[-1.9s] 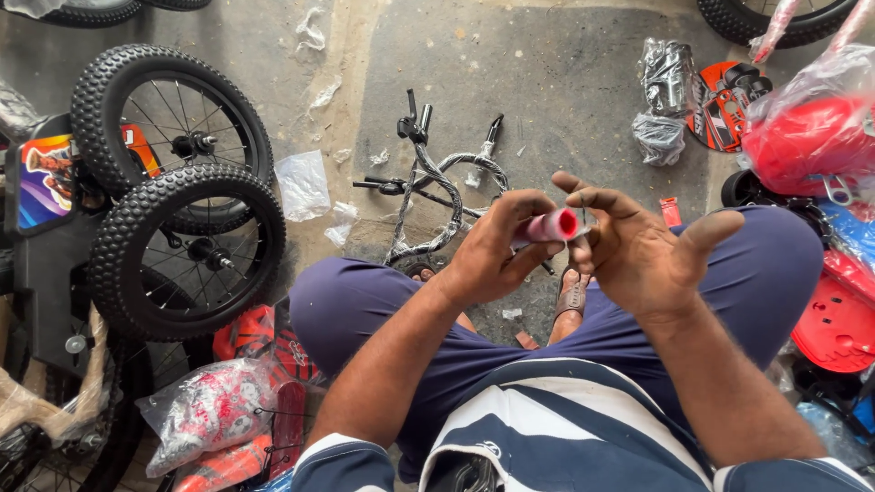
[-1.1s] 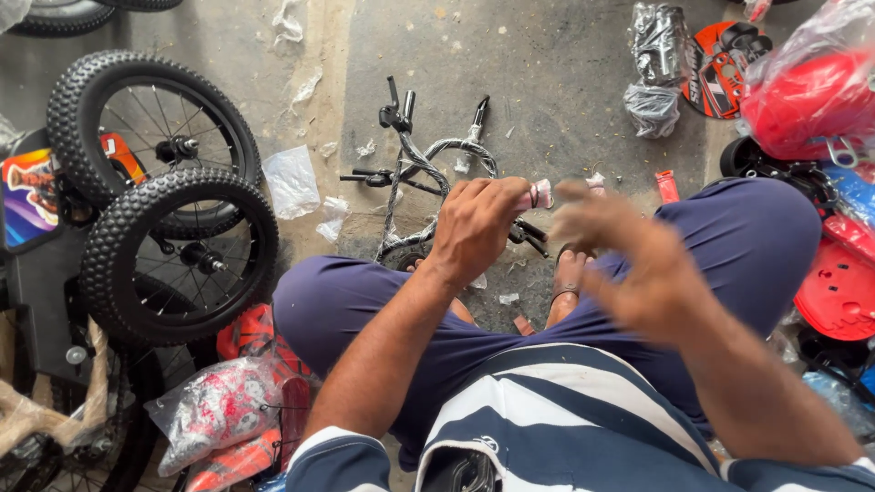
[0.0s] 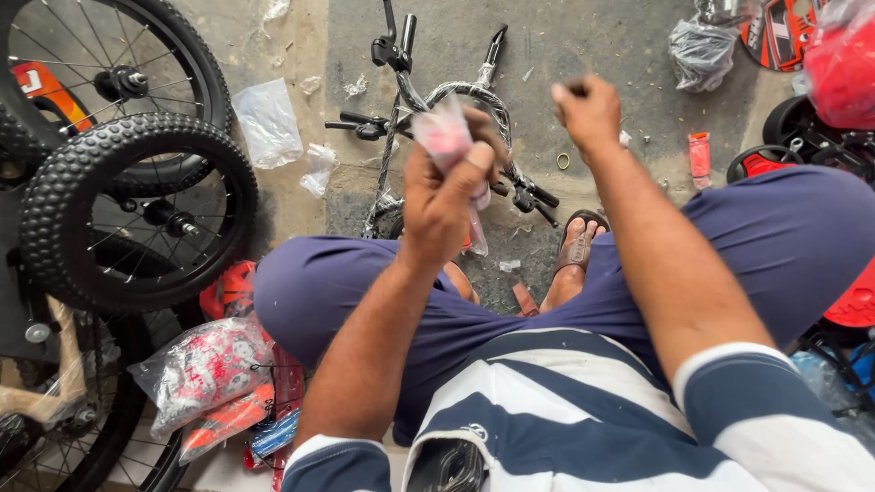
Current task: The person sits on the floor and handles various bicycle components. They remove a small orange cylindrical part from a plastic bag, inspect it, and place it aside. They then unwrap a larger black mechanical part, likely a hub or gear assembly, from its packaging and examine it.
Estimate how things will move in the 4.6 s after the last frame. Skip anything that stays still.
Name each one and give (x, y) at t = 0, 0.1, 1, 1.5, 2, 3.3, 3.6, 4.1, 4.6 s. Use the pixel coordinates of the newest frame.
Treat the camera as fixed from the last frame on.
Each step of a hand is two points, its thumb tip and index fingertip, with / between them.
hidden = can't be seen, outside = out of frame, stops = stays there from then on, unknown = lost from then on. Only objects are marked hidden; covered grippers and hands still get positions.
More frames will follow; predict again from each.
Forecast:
pink handlebar grip in plastic wrap: (448, 145) (463, 139) (472, 130) (508, 118) (561, 183) (551, 136) (554, 158) (544, 166) (585, 199)
black rubber band: hidden (581, 132) (503, 107) (527, 149) (562, 211) (560, 174) (567, 185) (579, 208) (590, 234)
left hand: (480, 153)/(485, 126) (492, 148)/(488, 124) (496, 133)/(470, 124) (521, 148)/(508, 122) (546, 198)/(556, 137) (542, 175)/(530, 151) (556, 202)/(565, 148) (555, 198)/(561, 173) (558, 223)/(579, 213)
right hand: (554, 93)/(561, 95) (568, 133)/(579, 131) (518, 98)/(516, 94) (596, 171)/(585, 155) (558, 227)/(570, 144) (592, 199)/(602, 157) (569, 200)/(576, 179) (693, 260)/(621, 230) (790, 241)/(593, 182)

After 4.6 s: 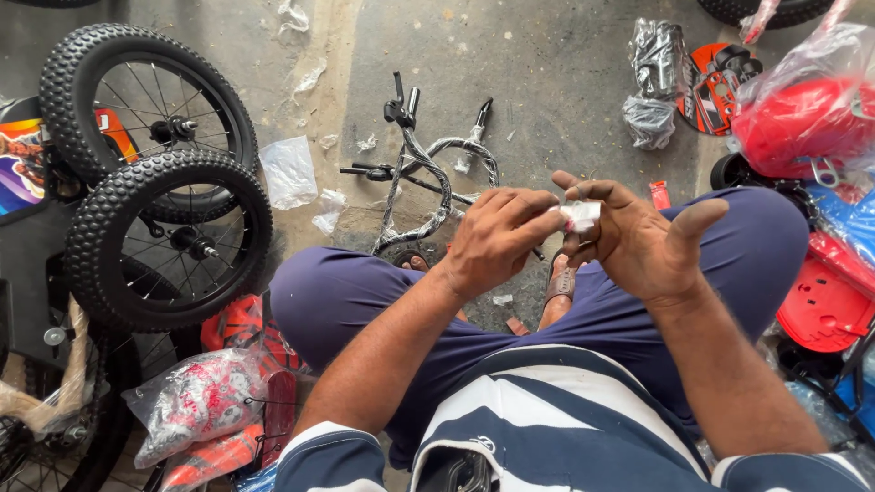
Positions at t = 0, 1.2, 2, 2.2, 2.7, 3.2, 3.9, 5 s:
pink handlebar grip in plastic wrap: (569, 219) (534, 212) (653, 209) (653, 209) (653, 209) (653, 209) (653, 209) hidden
orange handlebar grip in plastic wrap: (460, 261) (460, 261) (460, 261) (460, 261) (460, 261) (460, 261) (464, 284) (545, 165)
yellow rubber band: (543, 201) (543, 201) (543, 201) (531, 191) (490, 157) (521, 190) (560, 126) hidden
left hand: (547, 230)/(564, 215) (541, 225)/(535, 186) (470, 148)/(463, 144) (460, 144)/(454, 144) (503, 161)/(480, 125) (496, 147)/(500, 135) (474, 262)/(443, 259) (501, 148)/(479, 129)
right hand: (731, 212)/(573, 192) (542, 223)/(537, 195) (562, 213)/(551, 207) (538, 218)/(542, 222) (502, 168)/(518, 154) (543, 197)/(525, 191) (559, 153)/(562, 122) (525, 189)/(515, 143)

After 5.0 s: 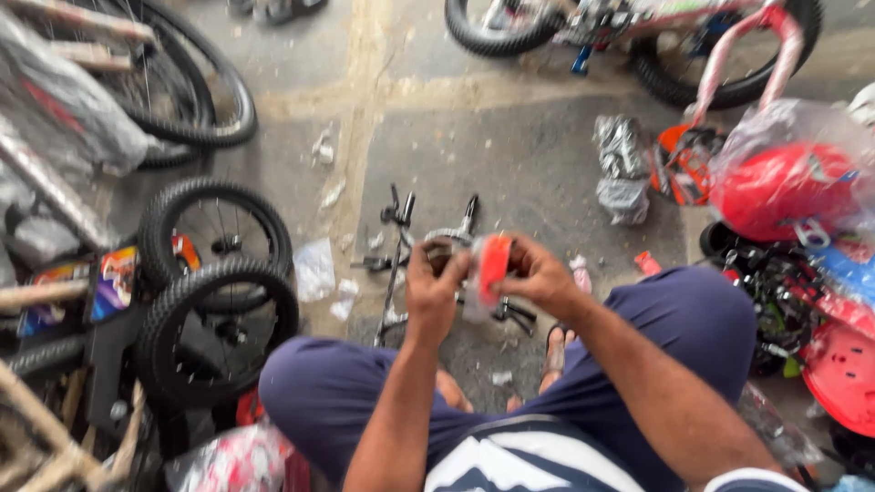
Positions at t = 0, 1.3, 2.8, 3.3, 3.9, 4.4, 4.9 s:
orange handlebar grip in plastic wrap: (492, 269) (479, 281) (517, 322) (500, 316) (517, 328) (515, 316) (493, 302)
yellow rubber band: hidden (537, 243) (546, 322) (560, 319) (582, 319) (548, 313) hidden
left hand: (466, 256)/(453, 241) (480, 281)/(489, 268) (518, 332)/(502, 263) (516, 323)/(530, 311) (535, 350)/(522, 307) (527, 337)/(527, 321) (511, 312)/(494, 286)
right hand: (495, 288)/(488, 249) (505, 275)/(511, 239) (558, 284)/(532, 257) (537, 339)/(532, 319) (694, 311)/(554, 307) (563, 345)/(524, 301) (544, 331)/(546, 314)

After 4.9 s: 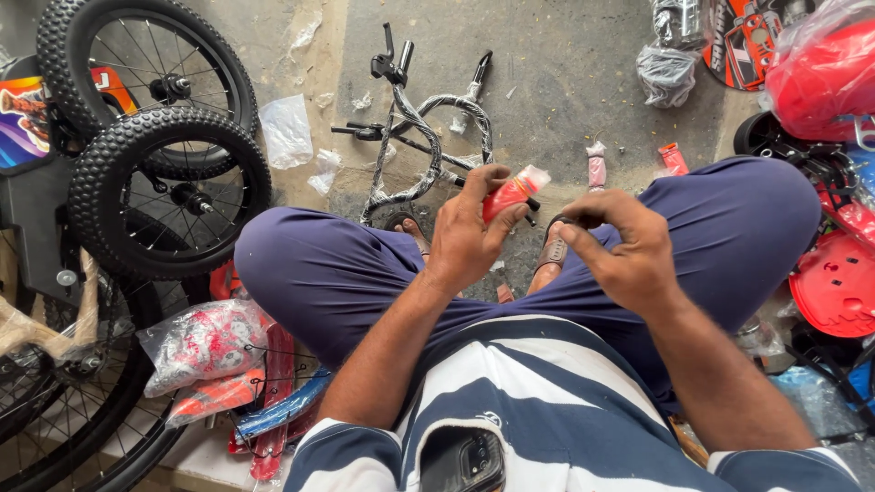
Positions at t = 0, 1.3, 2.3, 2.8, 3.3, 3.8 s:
orange handlebar grip in plastic wrap: (510, 195) (538, 215) (532, 236) (496, 225) (528, 237) (516, 221)
yellow rubber band: hidden (548, 204) (537, 217) (530, 225) (564, 219) (535, 223)
left hand: (525, 206)/(505, 173) (537, 228)/(536, 198) (531, 239)/(546, 205) (498, 200)/(517, 195) (540, 258)/(536, 221) (520, 240)/(528, 223)
right hand: (563, 231)/(568, 210) (548, 212)/(567, 216) (549, 222)/(555, 214) (562, 247)/(553, 246) (725, 218)/(570, 208) (667, 229)/(532, 200)

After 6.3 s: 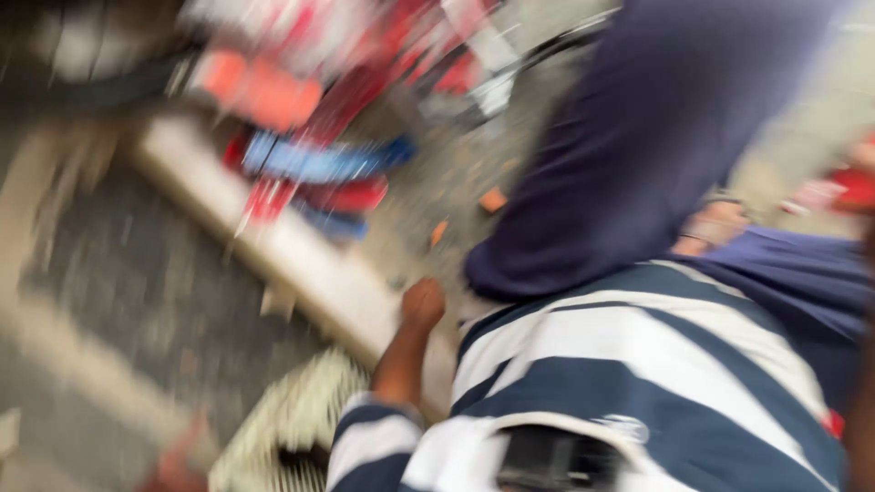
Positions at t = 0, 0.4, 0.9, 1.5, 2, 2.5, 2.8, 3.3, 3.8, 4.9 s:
orange handlebar grip in plastic wrap: hidden outside (843, 273) (851, 272) (843, 228) (834, 244) (842, 252) outside outside (866, 258)
left hand: (440, 284)/(440, 287) (548, 2)/(526, 2) outside outside outside outside outside outside outside outside
right hand: (822, 150)/(853, 101) outside outside outside outside outside outside outside outside outside

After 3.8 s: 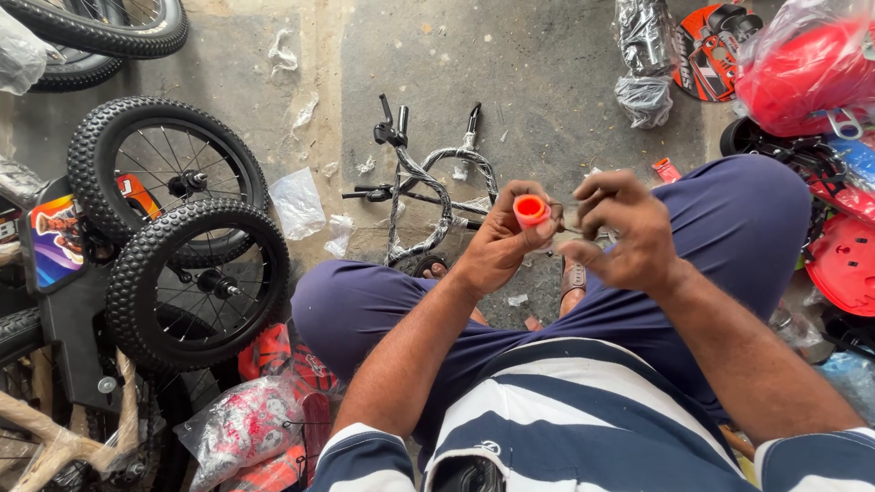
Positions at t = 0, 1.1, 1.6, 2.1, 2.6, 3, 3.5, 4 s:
orange handlebar grip in plastic wrap: (532, 215) (552, 219) (572, 206) (618, 277) (639, 254) (639, 254) (639, 254) hidden
black bicycle part in clear plastic bag: (645, 37) (645, 37) (645, 37) (645, 37) (645, 37) (645, 37) (645, 37) (635, 61)
left hand: (546, 227)/(547, 202) (547, 233)/(555, 215) (561, 238)/(540, 192) (497, 252)/(494, 226) (491, 251)/(505, 242) (508, 258)/(506, 241) (510, 268)/(506, 248) (534, 218)/(524, 190)
right hand: (561, 250)/(585, 232) (573, 361)/(547, 280) (618, 206)/(630, 199) (632, 236)/(636, 237) (609, 252)/(616, 245) (604, 184)/(634, 169) (607, 86)/(666, 39) (662, 114)/(652, 53)

